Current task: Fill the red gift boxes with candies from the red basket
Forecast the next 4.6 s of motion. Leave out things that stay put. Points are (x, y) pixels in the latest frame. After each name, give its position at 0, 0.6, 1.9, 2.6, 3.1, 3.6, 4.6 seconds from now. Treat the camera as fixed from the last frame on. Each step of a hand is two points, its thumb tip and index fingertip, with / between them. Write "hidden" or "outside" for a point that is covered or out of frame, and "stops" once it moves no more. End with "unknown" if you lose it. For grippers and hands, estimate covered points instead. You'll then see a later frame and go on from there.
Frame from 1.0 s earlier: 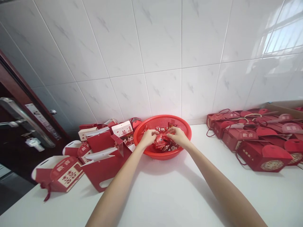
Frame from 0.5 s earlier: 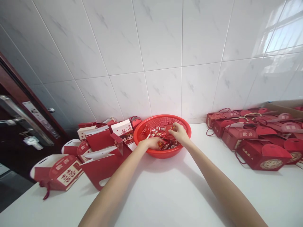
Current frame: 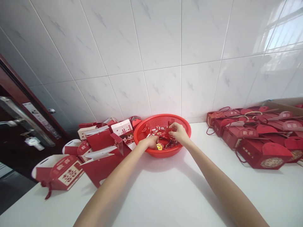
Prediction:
red gift bag with clear window: (103, 167) (103, 167) (103, 167) (103, 167) (103, 167) (103, 167) (119, 170)
bunch of red and gold wrapped candies: (168, 131) (166, 131) (172, 123) (172, 123) (175, 122) (167, 124) (168, 124)
left hand: (156, 151)/(157, 145) (160, 130)/(162, 131) (167, 116)/(169, 114) (160, 132)/(159, 131) (161, 124)/(164, 121) (153, 133)/(160, 131) (114, 155)/(115, 153)
right hand: (170, 133)/(170, 129) (170, 131)/(167, 130) (169, 124)/(172, 119) (169, 125)/(173, 120) (171, 122)/(174, 120) (163, 126)/(165, 124) (162, 132)/(160, 125)

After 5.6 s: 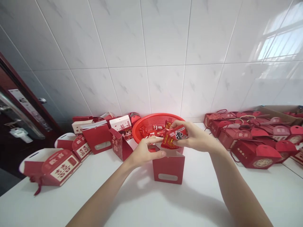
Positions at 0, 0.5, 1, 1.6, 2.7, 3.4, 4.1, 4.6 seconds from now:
red gift bag with clear window: (169, 165) (168, 165) (168, 166) (168, 165) (168, 165) (167, 162) (166, 163) (163, 155)
bunch of red and gold wrapped candies: (174, 136) (173, 136) (173, 138) (174, 136) (169, 148) (164, 143) (165, 157) (166, 170)
left hand: (167, 153)/(169, 140) (168, 154)/(168, 148) (169, 154)/(168, 147) (167, 153)/(167, 139) (167, 150)/(170, 140) (165, 145)/(165, 138) (165, 149)/(169, 141) (159, 137)/(156, 125)
right hand: (175, 142)/(169, 134) (172, 140)/(167, 134) (175, 143)/(166, 136) (170, 137)/(165, 130) (165, 142)/(165, 146) (173, 145)/(169, 151) (169, 148)/(168, 150) (172, 137)/(170, 128)

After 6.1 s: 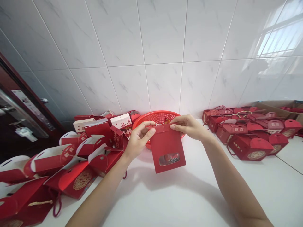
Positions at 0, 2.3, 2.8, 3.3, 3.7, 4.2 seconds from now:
red gift bag with clear window: (167, 148) hidden hidden hidden (280, 157) (280, 157)
red gift box with cord handle: (104, 160) (104, 160) (109, 163) (134, 165) (154, 171) (146, 174)
left hand: (156, 129)/(156, 126) (155, 161)/(158, 163) (108, 155)/(108, 154) (143, 167)/(147, 161) (155, 169)/(159, 174) (147, 163)/(151, 165)

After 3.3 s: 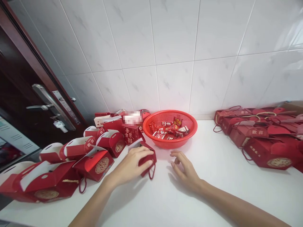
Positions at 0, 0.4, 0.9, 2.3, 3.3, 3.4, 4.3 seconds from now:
red gift box with cord handle: (143, 158) (162, 165) (155, 167) (160, 166) (155, 169) (156, 169) (161, 169)
left hand: (152, 161)/(155, 156) (163, 164)/(166, 168) (155, 158)/(159, 160) (159, 155)/(164, 156) (143, 164)/(152, 150) (143, 164)/(151, 150) (148, 178)/(152, 157)
right hand: (174, 162)/(170, 158) (173, 172)/(165, 164) (167, 169)/(162, 158) (163, 174)/(158, 158) (167, 163)/(166, 159) (168, 164)/(165, 160) (174, 168)/(164, 162)

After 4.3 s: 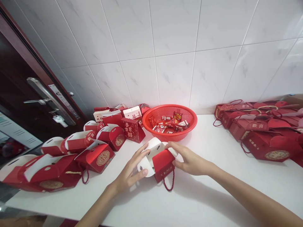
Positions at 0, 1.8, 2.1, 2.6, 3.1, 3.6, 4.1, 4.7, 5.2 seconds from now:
red gift box with cord handle: (160, 161) (164, 155) stops
right hand: (173, 161)/(163, 155) (187, 125)/(181, 124) (178, 111)/(175, 113) (176, 110)/(176, 113) (178, 110)/(179, 112) (177, 108)/(178, 112) (177, 108)/(180, 112) (179, 108)/(180, 111) (177, 108)/(177, 110)

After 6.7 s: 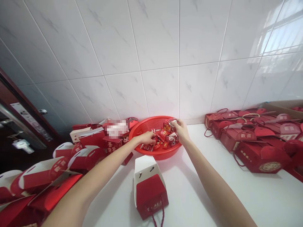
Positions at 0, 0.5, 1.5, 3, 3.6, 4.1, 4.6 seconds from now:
bunch of red, white and yellow wrapped candies: (172, 124) (171, 125) (172, 125) (172, 124) (175, 124) (157, 130) (159, 130)
left hand: (157, 145)/(154, 143) (154, 135)/(155, 139) (163, 137)/(159, 138) (144, 140)/(149, 139) (154, 121)/(156, 125) (151, 126)/(155, 124) unknown
right hand: (171, 121)/(171, 120) (169, 122)/(169, 122) (169, 121)/(170, 123) (170, 121)/(171, 123) (174, 118)/(174, 119) (159, 122)/(159, 124) (163, 122)/(167, 125)

